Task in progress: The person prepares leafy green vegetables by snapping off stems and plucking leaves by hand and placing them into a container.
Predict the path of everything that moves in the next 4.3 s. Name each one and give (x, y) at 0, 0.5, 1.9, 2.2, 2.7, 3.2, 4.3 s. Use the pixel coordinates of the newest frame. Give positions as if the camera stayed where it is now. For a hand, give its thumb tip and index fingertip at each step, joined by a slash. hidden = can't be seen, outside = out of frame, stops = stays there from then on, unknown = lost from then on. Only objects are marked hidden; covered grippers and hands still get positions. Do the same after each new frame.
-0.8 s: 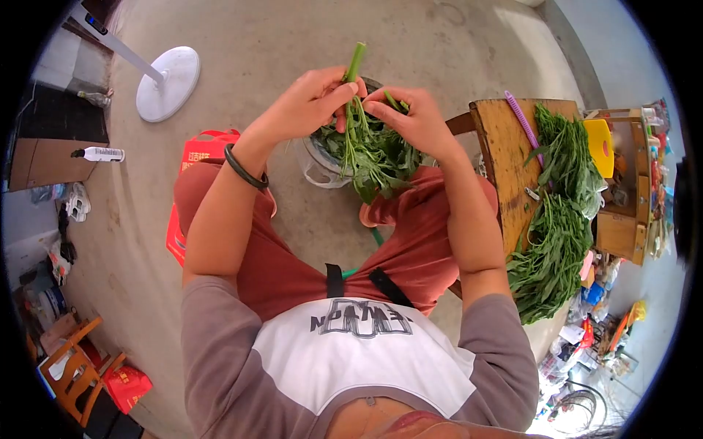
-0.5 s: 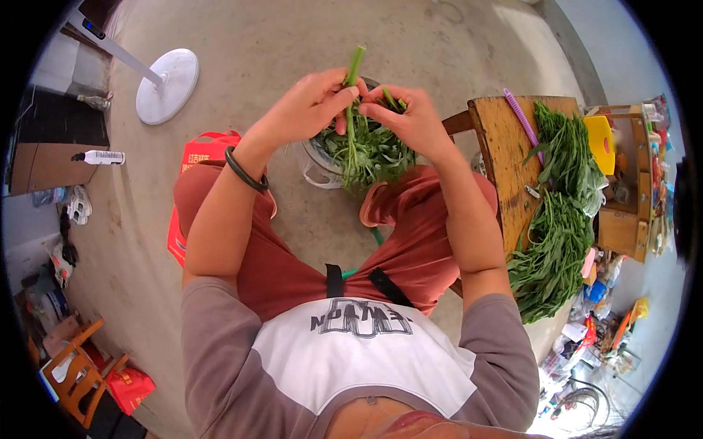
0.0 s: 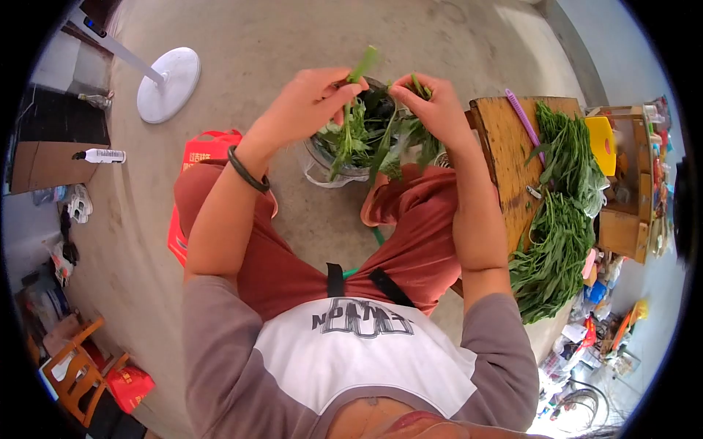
long leafy green stalk: (349, 123) (357, 129) (364, 115) (350, 128) (374, 121) (389, 117) (412, 119)
small bunch of leafy green sprigs: (411, 132) (393, 142) (393, 142) (412, 122) (405, 130) (415, 125) (440, 130)
left hand: (360, 92)/(363, 89) (364, 94)/(374, 78) (364, 89)/(365, 89) (351, 69)/(339, 79) (360, 76)/(354, 87) (381, 120)/(376, 118) (332, 80)/(326, 81)
right hand: (392, 90)/(396, 92) (363, 108)/(361, 103) (375, 98)/(374, 97) (411, 71)/(399, 75) (387, 79)/(382, 84) (400, 75)/(391, 80) (421, 87)/(413, 96)

